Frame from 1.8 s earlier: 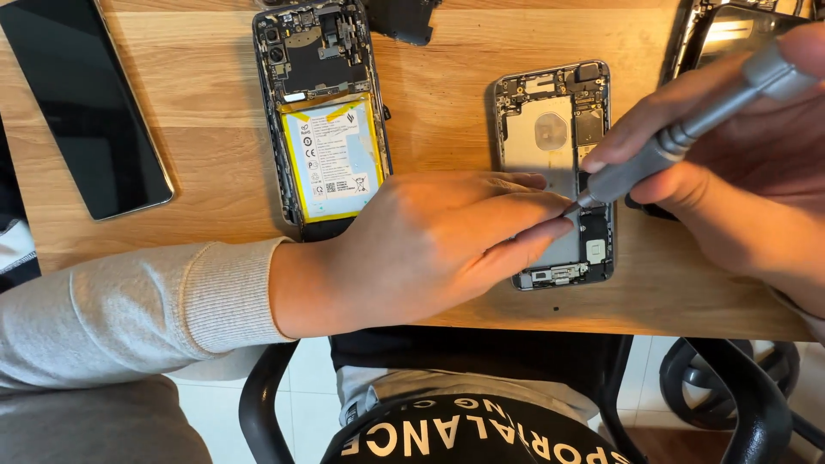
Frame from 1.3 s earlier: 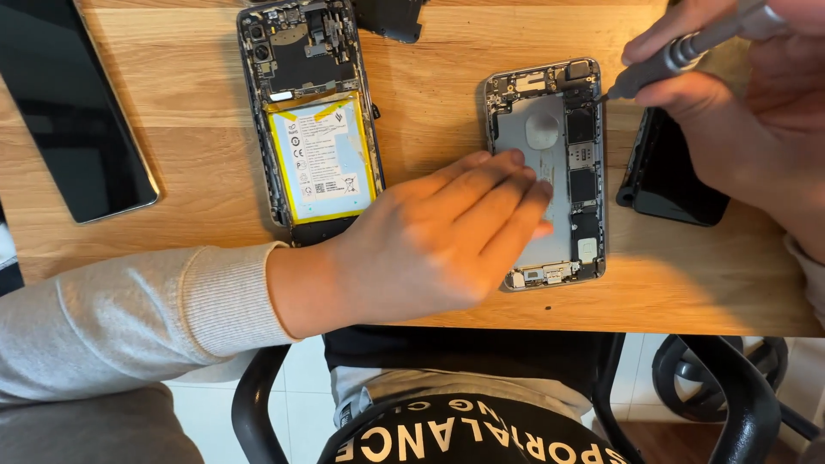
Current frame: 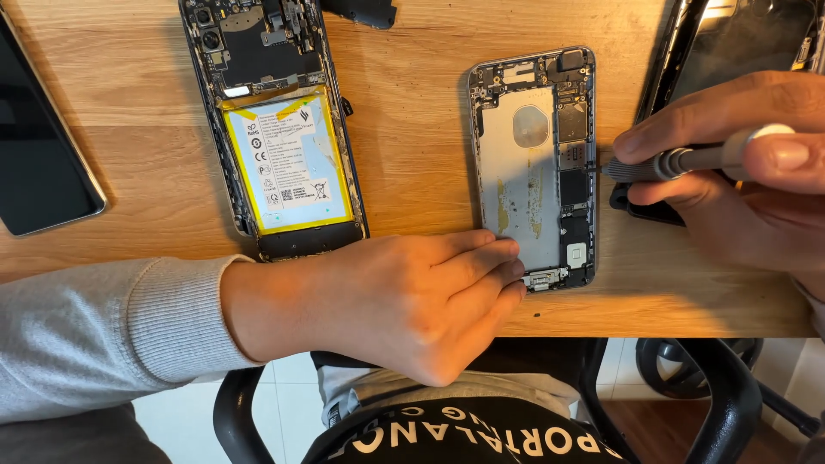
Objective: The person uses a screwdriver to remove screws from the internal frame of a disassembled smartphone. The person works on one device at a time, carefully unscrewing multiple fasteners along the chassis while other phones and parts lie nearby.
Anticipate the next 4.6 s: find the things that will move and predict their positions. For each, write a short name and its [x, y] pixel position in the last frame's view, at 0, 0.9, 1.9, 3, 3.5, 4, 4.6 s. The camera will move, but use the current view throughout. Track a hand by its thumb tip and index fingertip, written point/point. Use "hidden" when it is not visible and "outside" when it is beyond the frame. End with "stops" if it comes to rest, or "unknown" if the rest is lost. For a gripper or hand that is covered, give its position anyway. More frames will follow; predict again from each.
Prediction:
gray precision screwdriver: [690, 160] [687, 180] [706, 137] [690, 153] [690, 166] [699, 136] [691, 153]
right hand: [646, 169]/[686, 161] [671, 180]/[649, 155] [668, 160]/[696, 123] [673, 173]/[671, 135] [710, 160]/[648, 167] [637, 159]/[698, 121] [679, 157]/[673, 140]

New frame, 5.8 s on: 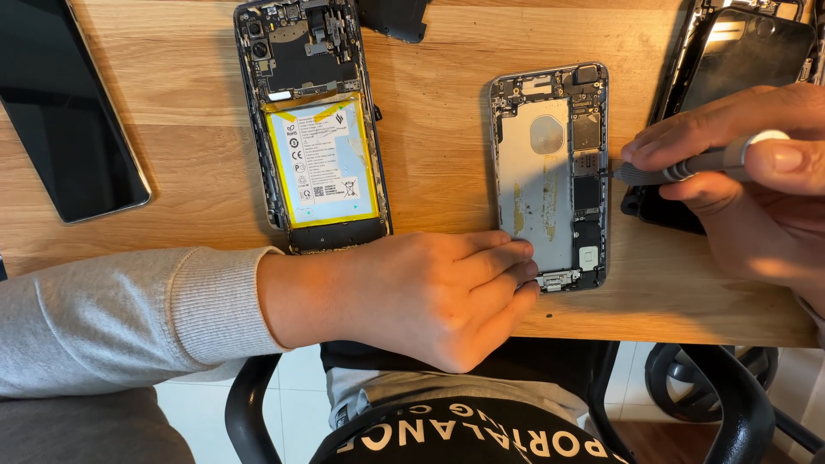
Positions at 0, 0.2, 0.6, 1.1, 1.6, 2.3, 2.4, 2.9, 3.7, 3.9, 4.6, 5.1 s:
gray precision screwdriver: [696, 165] [697, 164] [696, 164] [693, 158] [692, 153] [718, 151] [738, 155] [717, 185] [659, 225] [654, 239] [662, 146] [658, 187]
open silver phone chassis without battery: [550, 178] [551, 178] [549, 179] [550, 178] [549, 177] [549, 177] [548, 178] [548, 188] [547, 178] [544, 176] [551, 136] [552, 132]
left hand: [525, 296]/[520, 281] [526, 296]/[517, 283] [524, 297]/[516, 283] [527, 298]/[522, 280] [527, 295]/[524, 280] [531, 294]/[526, 278] [554, 285]/[544, 268] [543, 230]/[550, 223] [529, 302]/[527, 286] [525, 299]/[515, 291] [522, 258]/[531, 241] [519, 266]/[533, 241]
right hand: [683, 166]/[691, 154] [680, 163]/[670, 164] [685, 166]/[691, 157] [650, 173]/[694, 144] [666, 169]/[696, 137] [677, 170]/[723, 135] [684, 177]/[680, 160] [665, 193]/[661, 192] [705, 232]/[614, 218] [698, 257]/[613, 228] [632, 187]/[696, 174] [697, 210]/[654, 186]

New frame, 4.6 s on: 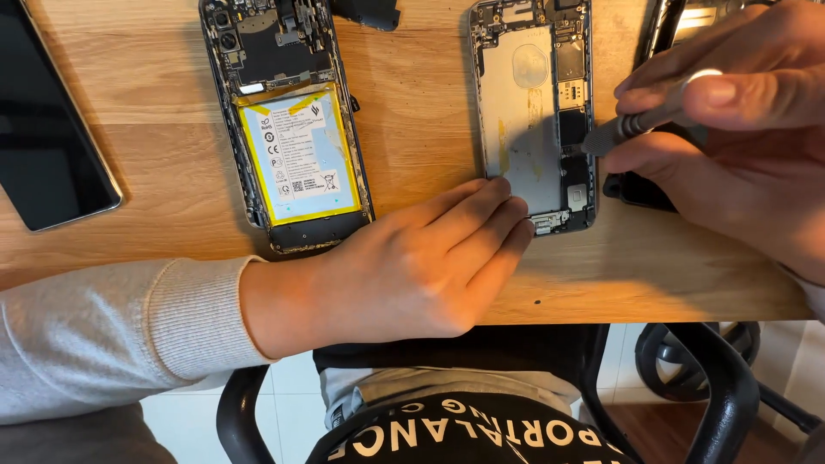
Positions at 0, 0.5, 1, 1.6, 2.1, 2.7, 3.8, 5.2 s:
gray precision screwdriver: [644, 121] [642, 162] [656, 137] [660, 139] [665, 127] [660, 144] [654, 142] [764, 107]
open silver phone chassis without battery: [534, 113] [534, 110] [535, 109] [534, 109] [536, 107] [536, 105] [535, 107] [565, 126]
left hand: [509, 240]/[518, 223] [507, 248]/[520, 223] [504, 247]/[521, 218] [505, 246]/[520, 218] [504, 246]/[521, 218] [504, 251]/[522, 221] [505, 245]/[523, 219] [589, 194]/[569, 193]
right hand: [616, 165]/[679, 146] [681, 183]/[638, 161] [654, 144]/[625, 125] [639, 165]/[660, 127] [651, 139]/[688, 118] [670, 144]/[662, 120] [621, 153]/[705, 134] [718, 102]/[702, 105]

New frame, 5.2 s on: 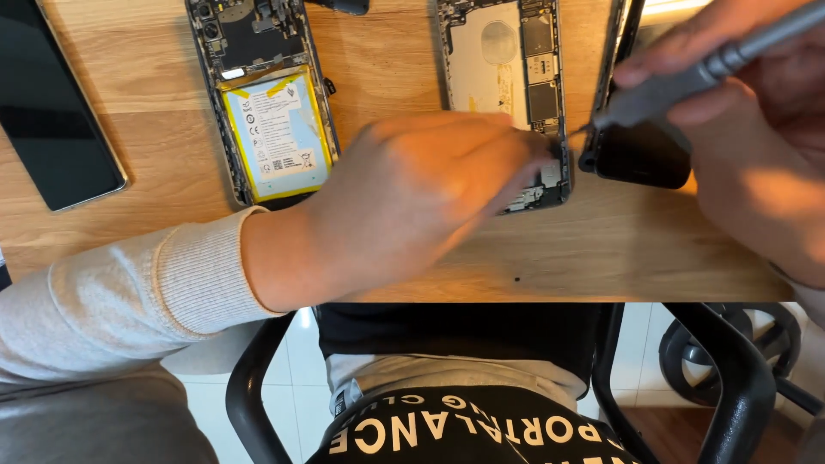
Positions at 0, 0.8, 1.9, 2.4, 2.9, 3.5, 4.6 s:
gray precision screwdriver: [715, 67] [629, 87] [636, 86] [648, 63] [645, 100] [647, 87] [622, 112]
open silver phone chassis without battery: [505, 93] [499, 83] [495, 81] stops
left hand: [532, 158]/[517, 160] [491, 199]/[481, 197] [473, 196]/[481, 186] [471, 211]/[482, 187] [470, 212]/[483, 189] [476, 200]/[484, 184] [468, 212]/[479, 193]
right hand: [670, 66]/[657, 70] [611, 117]/[672, 60] [619, 110]/[652, 62] [660, 70]/[681, 21] [636, 88]/[656, 95] [630, 97]/[664, 70] [613, 132]/[631, 97]

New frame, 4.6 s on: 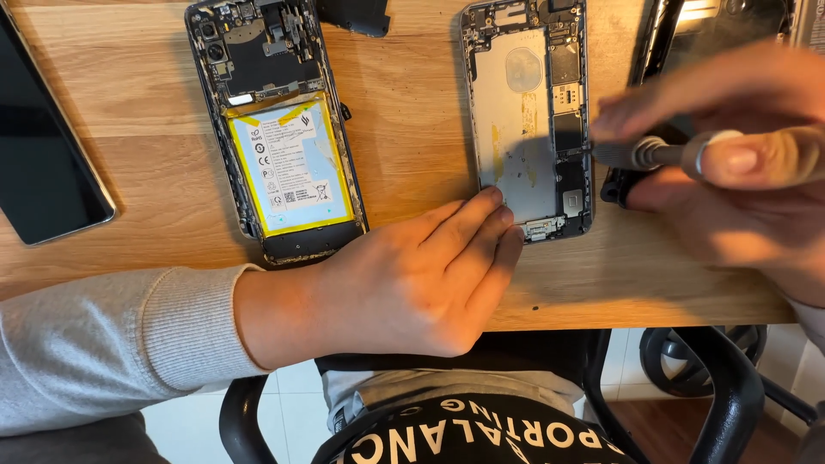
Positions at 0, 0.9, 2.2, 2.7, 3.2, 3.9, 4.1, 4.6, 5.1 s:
gray precision screwdriver: [663, 153] [653, 206] [649, 218] [653, 232] [630, 220] [625, 235] [632, 226] [637, 211] [633, 203]
left hand: [503, 255]/[509, 232] [507, 249]/[505, 231] [504, 244]/[506, 227] [505, 244]/[511, 227] [509, 253]/[511, 233] [542, 252]/[517, 227] [534, 244]/[512, 228] [535, 240]/[527, 219] [532, 246]/[528, 220]
right hand: [648, 171]/[677, 142] [661, 219]/[605, 208] [701, 220]/[633, 204] [701, 238]/[609, 218] [686, 245]/[617, 200] [632, 269]/[625, 221] [682, 233]/[596, 210] [680, 206]/[597, 201] [615, 226]/[617, 199]

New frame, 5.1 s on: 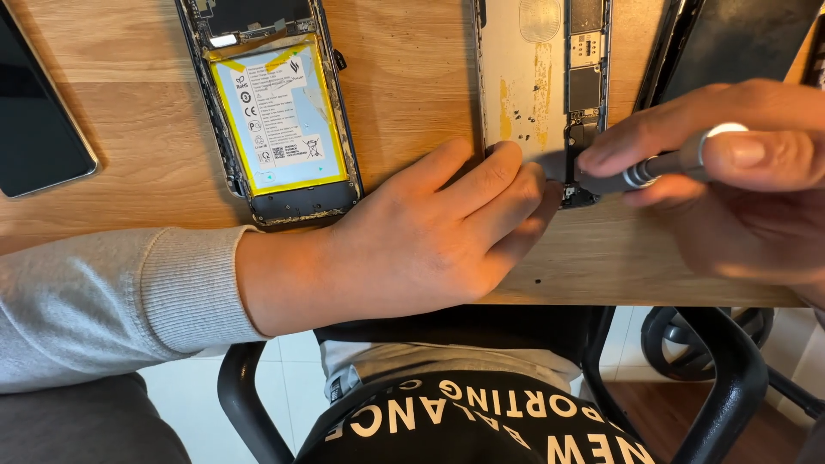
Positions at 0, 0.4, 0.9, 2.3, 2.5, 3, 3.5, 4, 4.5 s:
gray precision screwdriver: [656, 168] [653, 186] [678, 177] [671, 199] [671, 203] [662, 218] [673, 189] [676, 179] [675, 177]
left hand: [540, 212]/[538, 185] [538, 218]/[506, 200] [543, 223]/[522, 197] [512, 237]/[478, 207] [514, 237]/[465, 220] [512, 238]/[481, 216] [510, 232]/[496, 213] [509, 219]/[481, 217] [505, 217]/[471, 229]
right hand: [632, 195]/[639, 161] [710, 188]/[620, 175] [646, 168]/[681, 159] [694, 224]/[653, 176] [726, 206]/[653, 183] [707, 242]/[620, 180] [718, 203]/[641, 172] [720, 179]/[651, 157] [711, 173]/[662, 151]

